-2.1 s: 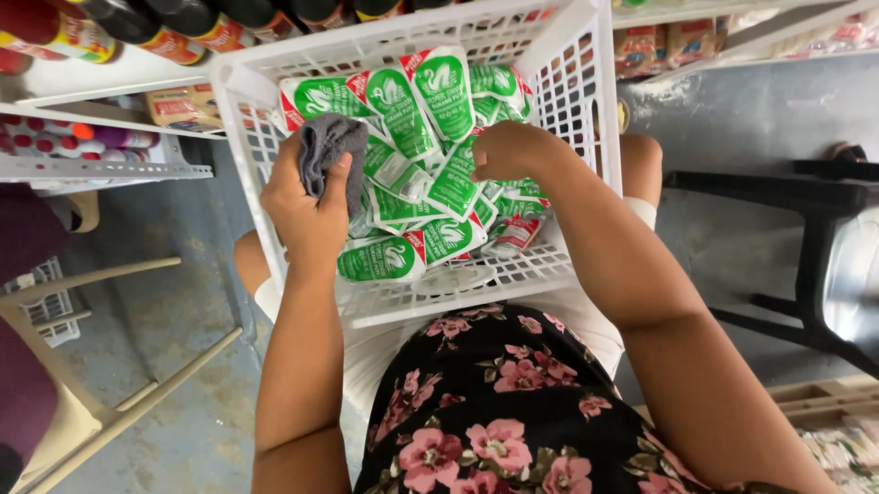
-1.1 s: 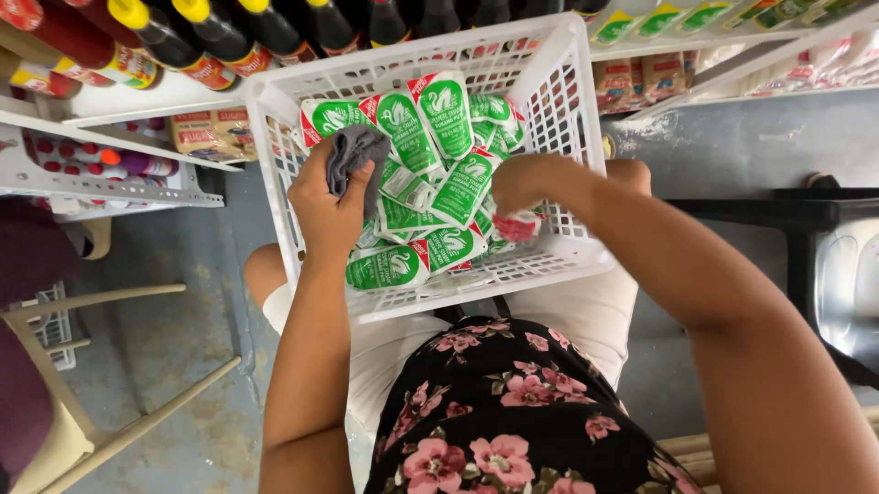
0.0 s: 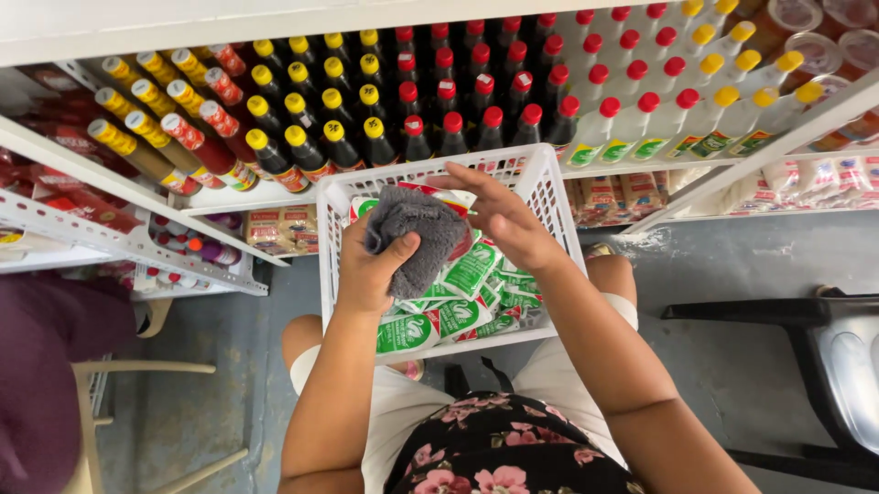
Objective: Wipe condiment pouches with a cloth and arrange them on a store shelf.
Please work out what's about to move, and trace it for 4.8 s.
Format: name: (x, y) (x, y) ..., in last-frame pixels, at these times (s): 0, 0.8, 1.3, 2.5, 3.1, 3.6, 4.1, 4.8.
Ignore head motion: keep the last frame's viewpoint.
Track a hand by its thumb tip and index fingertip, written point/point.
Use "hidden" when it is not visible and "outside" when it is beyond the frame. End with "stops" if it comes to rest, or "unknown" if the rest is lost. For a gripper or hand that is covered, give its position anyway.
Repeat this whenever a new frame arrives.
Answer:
gray cloth: (416, 239) (476, 174) (459, 273) (544, 199) (427, 219) outside outside outside
red soy sauce pouch: (453, 217) (470, 222) (495, 164) (536, 154) (482, 132) (498, 50) outside outside
left hand: (413, 235)/(413, 208) (461, 206)/(486, 161) (437, 290)/(467, 268) (526, 237)/(573, 208) (406, 241)/(445, 200) outside outside outside
right hand: (498, 228)/(452, 171) (501, 156)/(463, 151) (537, 118)/(493, 104) (550, 131)/(512, 74) (540, 66)/(489, 89) outside outside outside

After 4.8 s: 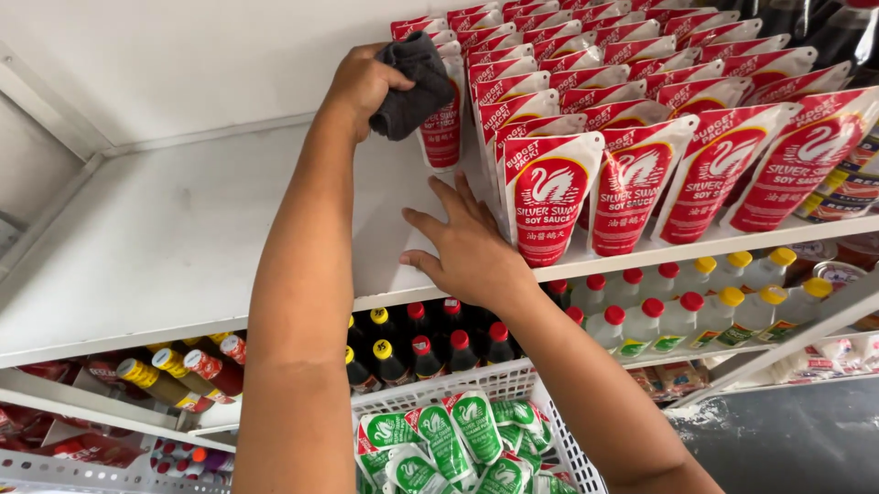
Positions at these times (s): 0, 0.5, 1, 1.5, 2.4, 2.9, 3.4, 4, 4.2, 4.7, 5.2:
gray cloth: (412, 85) (414, 84) (415, 85) (414, 86) (416, 89) (419, 90) (335, 136) (364, 483) (374, 490) (381, 487) (375, 463)
red soy sauce pouch: (441, 117) (440, 120) (442, 119) (443, 119) (445, 118) (448, 117) (433, 250) stops
left hand: (409, 81)/(418, 59) (409, 79)/(418, 58) (409, 80)/(420, 59) (409, 83)/(419, 61) (409, 87)/(415, 55) (410, 88)/(417, 57) (319, 136)/(312, 85) (362, 490)/(355, 460) outside/(370, 467) outside/(384, 467) (378, 472)/(367, 441)
right hand: (404, 261)/(405, 215) (400, 264)/(403, 216) (402, 266)/(404, 216) (402, 266)/(404, 216) (402, 264)/(404, 215) (403, 261)/(408, 213) (407, 245)/(419, 215) (437, 433)/(435, 413) (458, 441)/(472, 407) (462, 431)/(470, 422) (508, 391)/(446, 397)

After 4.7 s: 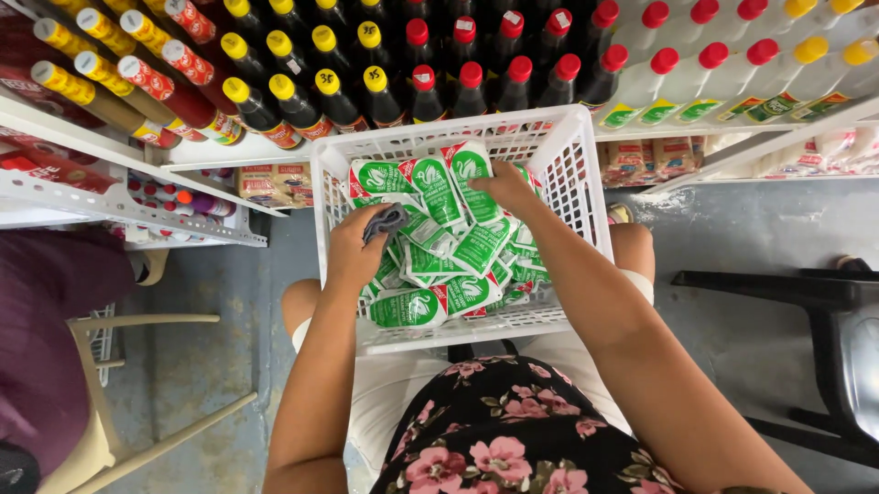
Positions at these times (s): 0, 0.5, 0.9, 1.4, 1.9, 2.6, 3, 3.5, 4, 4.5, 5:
gray cloth: (385, 222) (383, 195) (501, 203) (423, 229) (527, 269) (496, 193) (489, 71) outside outside outside outside
green vinegar pouch: (475, 182) (495, 177) (494, 179) (540, 227) (559, 192) (537, 193) (579, 72) outside outside outside outside
left hand: (386, 235)/(388, 204) (387, 205)/(375, 170) (483, 227)/(511, 192) (434, 257)/(430, 217) (506, 290)/(539, 271) (493, 192)/(502, 142) (475, 78)/outside unknown
right hand: (470, 184)/(479, 178) (551, 136)/(469, 136) (574, 168)/(473, 155) (574, 165)/(515, 166) (561, 162)/(536, 107) (580, 130)/(528, 124) (695, 23)/outside outside outside outside outside

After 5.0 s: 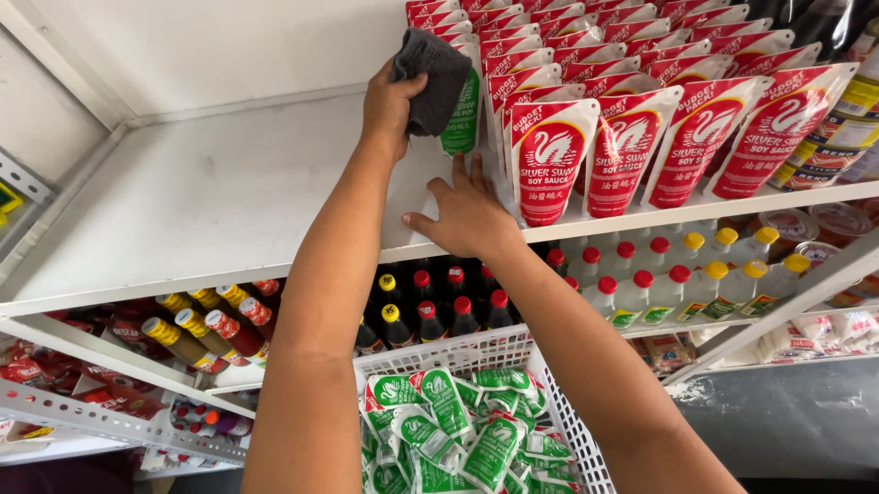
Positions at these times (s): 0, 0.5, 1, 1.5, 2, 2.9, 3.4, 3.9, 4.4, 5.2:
gray cloth: (433, 80) (418, 74) (374, 299) (402, 407) (384, 401) (462, 417) (408, 401) (480, 477) (484, 417) (433, 357)
green vinegar pouch: (463, 104) (441, 174) stops
green vinegar pouch: (445, 403) (445, 403) (445, 403) (435, 402) (439, 400) (454, 373) (471, 398) (487, 394) (492, 387) (467, 371)
left hand: (425, 74)/(422, 49) (410, 68)/(405, 41) (367, 310)/(365, 267) (401, 404)/(396, 386) (380, 398)/(373, 381) (458, 443)/(477, 418) (409, 419)/(404, 385) outside/(490, 473) (476, 448)/(496, 418) (428, 354)/(431, 327)
right hand: (408, 218)/(431, 182) (409, 216)/(433, 182) (431, 286)/(440, 261) (438, 409)/(449, 386) (448, 405)/(453, 403) (491, 364)/(440, 360) (481, 353)/(443, 357) (484, 367)/(442, 355) (481, 358)/(438, 337) (475, 326)/(462, 327)

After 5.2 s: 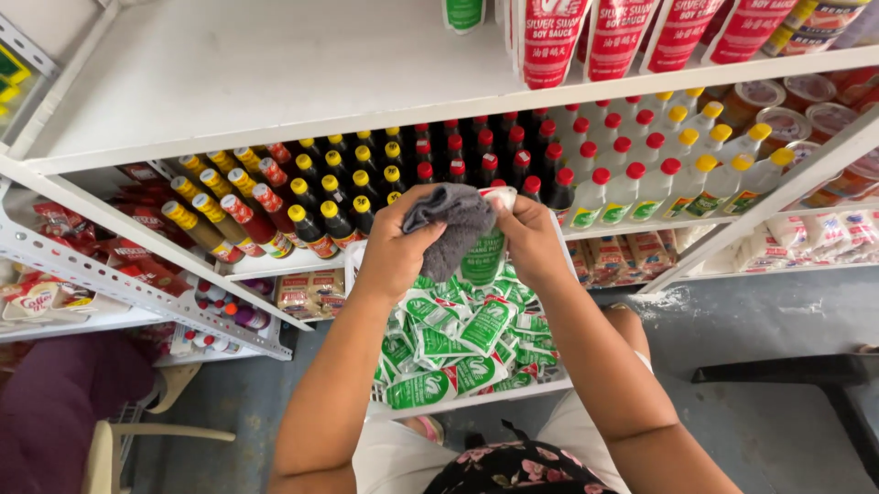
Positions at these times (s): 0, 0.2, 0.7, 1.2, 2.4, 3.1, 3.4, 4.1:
gray cloth: (450, 226) (439, 213) outside outside outside (372, 268) (380, 285) (365, 276)
green vinegar pouch: (485, 244) (481, 226) outside outside stops
green vinegar pouch: (460, 285) (460, 285) (460, 285) (460, 285) (460, 285) (438, 267) (440, 273) (463, 232)
left hand: (445, 223)/(450, 195) (429, 207)/(433, 172) outside outside outside (362, 257)/(354, 250) (372, 273)/(372, 271) (363, 273)/(348, 264)
right hand: (495, 200)/(481, 201) (508, 192)/(489, 212) (473, 121)/(481, 116) (418, 60)/(450, 34) (412, 53)/(449, 41) (428, 275)/(443, 264) (429, 284)/(453, 277) (474, 222)/(452, 217)

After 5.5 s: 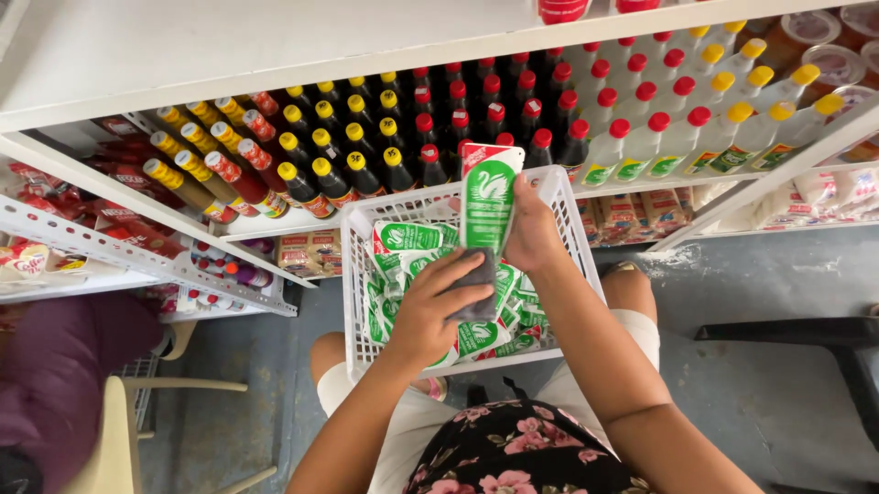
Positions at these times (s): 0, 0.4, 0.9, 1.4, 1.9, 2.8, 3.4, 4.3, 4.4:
gray cloth: (471, 284) (468, 218) (495, 279) (444, 203) outside outside outside (402, 253) (406, 259)
green vinegar pouch: (486, 200) (507, 241) (524, 219) (480, 191) outside outside outside hidden hidden
left hand: (458, 304)/(486, 288) (452, 246)/(471, 210) (473, 303)/(512, 275) (435, 209)/(457, 165) outside outside outside (398, 256)/(393, 232) (401, 260)/(398, 236)
right hand: (521, 170)/(479, 172) (477, 200)/(447, 198) (544, 170)/(510, 187) (487, 145)/(472, 160) (492, 85)/(498, 66) (422, 10)/outside (420, 1)/outside (452, 232)/(460, 216) (450, 231)/(457, 213)

